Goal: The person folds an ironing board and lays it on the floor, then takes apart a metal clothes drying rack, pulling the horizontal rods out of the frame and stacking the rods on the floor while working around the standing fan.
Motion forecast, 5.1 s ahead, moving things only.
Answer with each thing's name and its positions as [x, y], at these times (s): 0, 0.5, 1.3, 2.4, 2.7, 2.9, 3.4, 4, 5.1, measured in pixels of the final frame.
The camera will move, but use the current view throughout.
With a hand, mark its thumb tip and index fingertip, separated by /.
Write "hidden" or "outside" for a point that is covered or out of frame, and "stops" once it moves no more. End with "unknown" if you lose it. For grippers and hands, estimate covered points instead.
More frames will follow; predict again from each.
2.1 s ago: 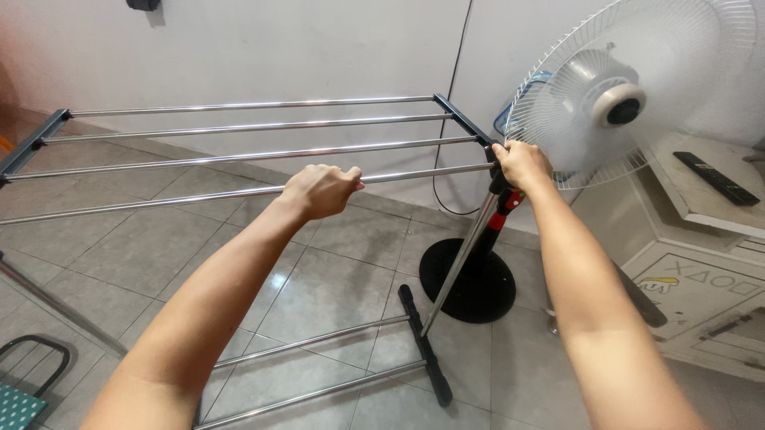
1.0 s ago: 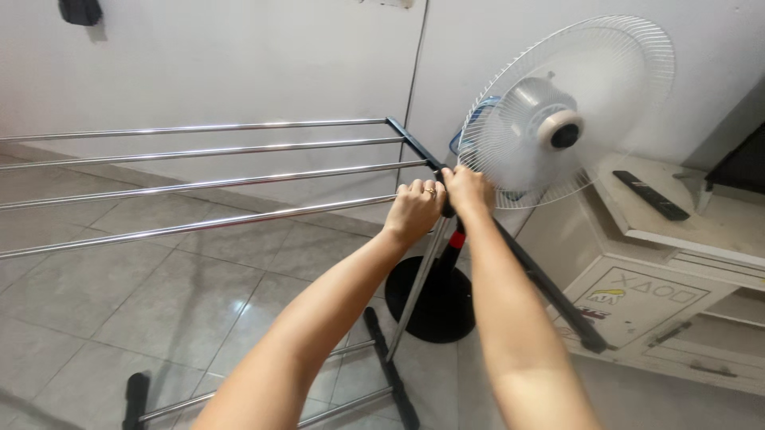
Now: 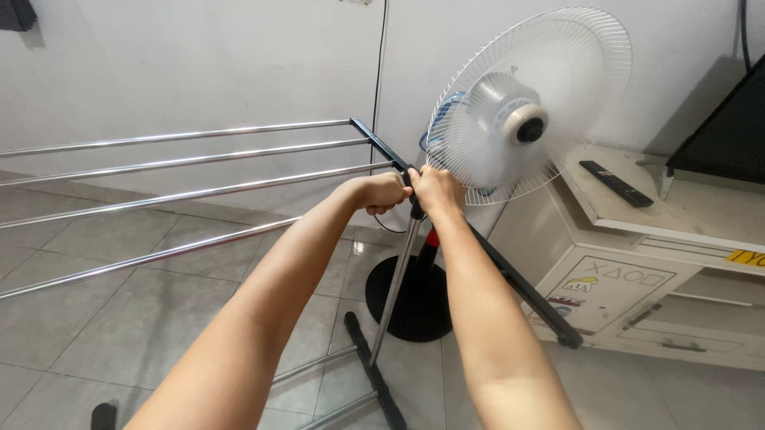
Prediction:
chrome rod: [185, 248] [170, 252] [166, 255] [166, 259] [173, 270] [165, 274] [157, 229] [169, 295] [281, 286]
left hand: [409, 189]/[393, 203] [374, 197]/[364, 198] [382, 202]/[372, 203] [365, 204]/[369, 202] [371, 193]/[373, 214] [370, 202]/[368, 207] [370, 199]/[370, 198] [371, 199]/[362, 217] [395, 150]/[389, 158]

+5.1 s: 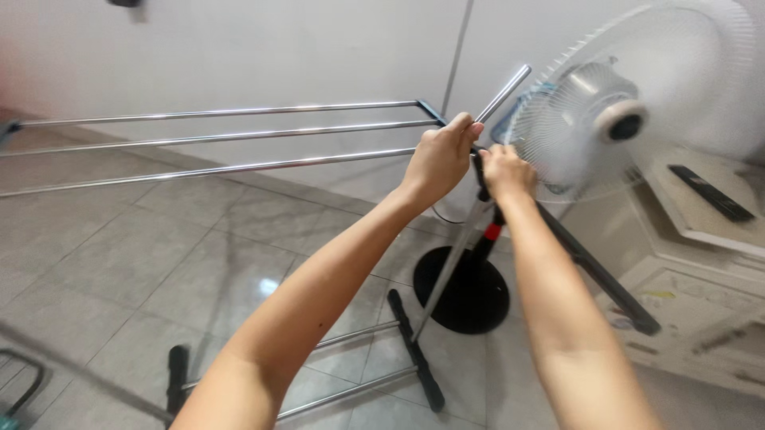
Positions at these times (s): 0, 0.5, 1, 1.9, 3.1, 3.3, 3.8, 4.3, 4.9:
metal drying rack frame with black arms and feet: [454, 257] [74, 381] stops
chrome rod: [353, 245] [264, 266] outside outside outside outside outside outside hidden
left hand: [474, 128]/[465, 136] [224, 201]/[229, 203] outside outside outside outside outside outside outside
right hand: [483, 151]/[494, 155] [307, 261]/[300, 271] [257, 383]/[264, 377] outside outside outside outside outside [69, 284]/[19, 256]

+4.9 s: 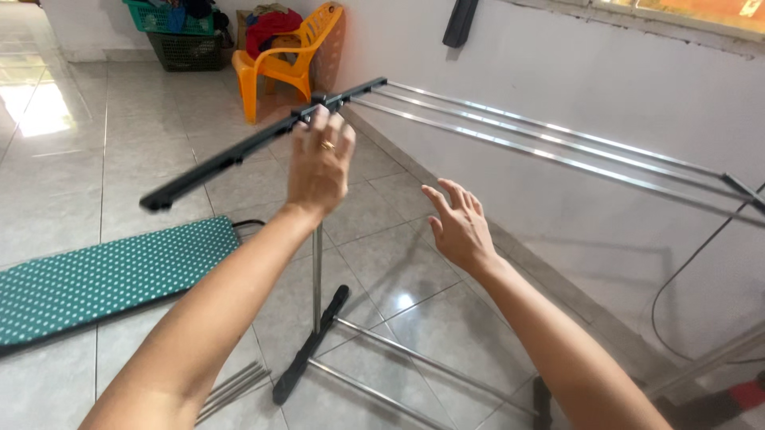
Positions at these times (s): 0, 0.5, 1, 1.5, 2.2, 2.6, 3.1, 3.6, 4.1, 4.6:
metal drying rack frame with black arms and feet: [318, 233] [329, 227] [333, 223] [329, 225] [329, 243] [331, 238] [475, 250] [475, 250] outside outside
left hand: [338, 153]/[344, 127] [324, 145]/[307, 149] [305, 173]/[294, 176] [295, 173]/[276, 180] [328, 201]/[321, 204] [313, 185]/[311, 149] [478, 179]/[494, 150] [685, 232]/[725, 210] outside outside
right hand: [432, 220]/[426, 186] [391, 167]/[384, 132] [341, 157]/[321, 123] [336, 163]/[319, 128] [357, 165]/[323, 131] [367, 169]/[324, 132] [498, 194]/[490, 187] outside outside outside

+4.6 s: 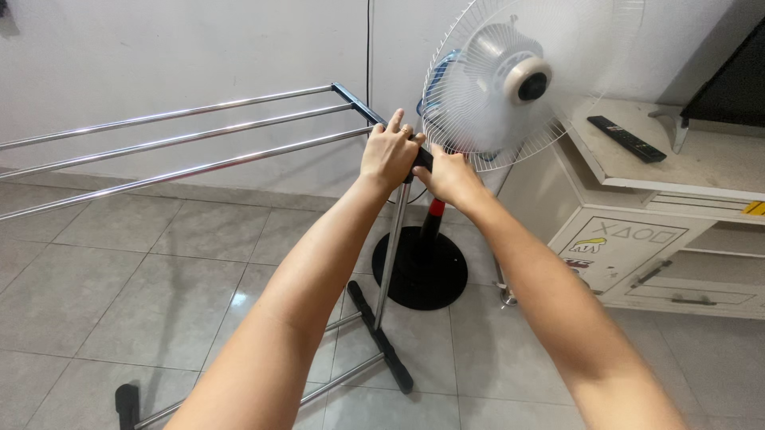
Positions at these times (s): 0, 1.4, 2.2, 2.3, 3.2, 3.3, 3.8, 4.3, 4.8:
metal drying rack frame with black arms and feet: [396, 239] [393, 250] outside outside outside outside outside outside outside
chrome rod: [167, 177] [167, 177] [167, 177] [167, 177] [72, 255] [77, 252] [62, 262] [55, 273] [62, 279]
left hand: [412, 155]/[421, 137] [322, 190]/[351, 155] outside outside outside outside outside outside outside
right hand: [417, 173]/[433, 153] [354, 186]/[410, 164] outside outside outside outside outside outside outside

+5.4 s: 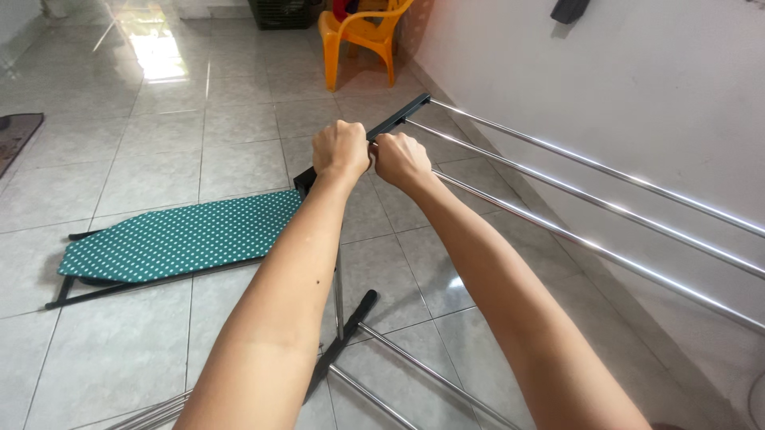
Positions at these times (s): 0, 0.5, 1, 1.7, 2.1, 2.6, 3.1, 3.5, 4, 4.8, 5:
metal drying rack frame with black arms and feet: [338, 257] [334, 259] [341, 247] [326, 258] [314, 208] [317, 209] [254, 199] [267, 199] [281, 204] [326, 229] [325, 225]
chrome rod: [562, 233] [561, 246] [588, 248] [565, 260] [563, 285] [566, 284] [519, 220] [530, 231] [531, 236] [546, 206] [542, 205]
chrome rod: [576, 191] [576, 191] [576, 191] [627, 222] [605, 219] [588, 204] [487, 167] [494, 170] [507, 188] [549, 147] [550, 145]
chrome rod: [595, 164] [595, 164] [595, 164] [659, 193] [636, 187] [624, 180] [637, 191] [639, 174] [683, 220] [630, 209] [630, 209]
left hand: [356, 148]/[354, 148] [364, 150]/[354, 148] [369, 142]/[356, 144] [406, 101]/[395, 94] [431, 118]/[429, 116] [446, 108]/[441, 119] [348, 96]/[342, 98] [364, 102]/[360, 105] [384, 117]/[377, 107] [366, 113]/[365, 124] [372, 112]/[367, 122]
right hand: [373, 151]/[381, 152] [379, 154]/[384, 151] [420, 163]/[430, 170] [489, 145]/[493, 117] [453, 141]/[464, 109] [454, 115]/[449, 110] [469, 138]/[485, 135] [469, 111]/[473, 105] [525, 165]/[518, 145] [383, 128]/[384, 118] [382, 123]/[379, 117]

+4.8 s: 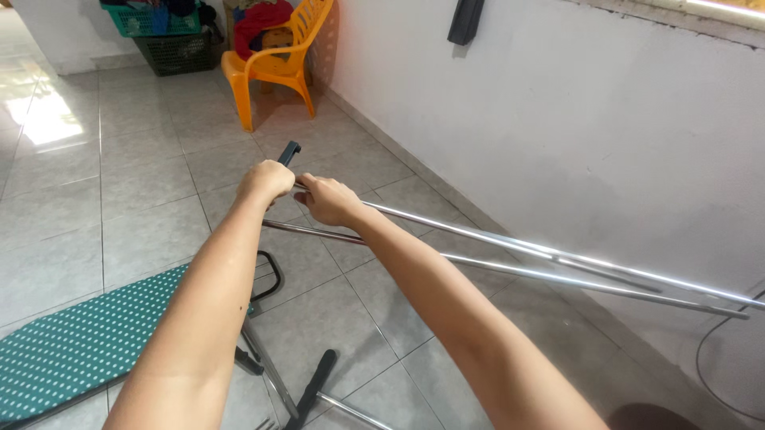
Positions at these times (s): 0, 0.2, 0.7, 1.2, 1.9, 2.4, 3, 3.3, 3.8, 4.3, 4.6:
metal drying rack frame with black arms and feet: [249, 328] [245, 326] [249, 324] [250, 336] [239, 334] [214, 324] [215, 332] [227, 340] [228, 357] [227, 364] [219, 349]
chrome rod: [490, 265] [487, 269] [484, 284] [489, 306] [499, 321] [490, 293] [479, 308] [474, 296] [477, 328] [464, 328] [483, 308]
chrome rod: [484, 236] [487, 239] [488, 251] [517, 256] [545, 286] [488, 329] [425, 305] [431, 270] [375, 333] [452, 290] [427, 333]
left hand: [279, 181]/[281, 192] [286, 179]/[282, 190] [292, 180]/[296, 195] [288, 184]/[295, 193] [286, 185]/[289, 197] [242, 168]/[228, 180] [218, 218]/[222, 215] [232, 219]/[228, 219] [236, 228]/[233, 228] [238, 230]/[234, 227] [221, 219]/[215, 222]
right hand: [301, 196]/[300, 183] [299, 190]/[295, 183] [302, 187]/[302, 197] [313, 194]/[310, 192] [365, 199]/[368, 211] [334, 225]/[330, 230] [256, 214]/[265, 216] [252, 224]/[264, 219] [256, 220]/[266, 241] [262, 235]/[278, 232] [304, 236]/[315, 260]

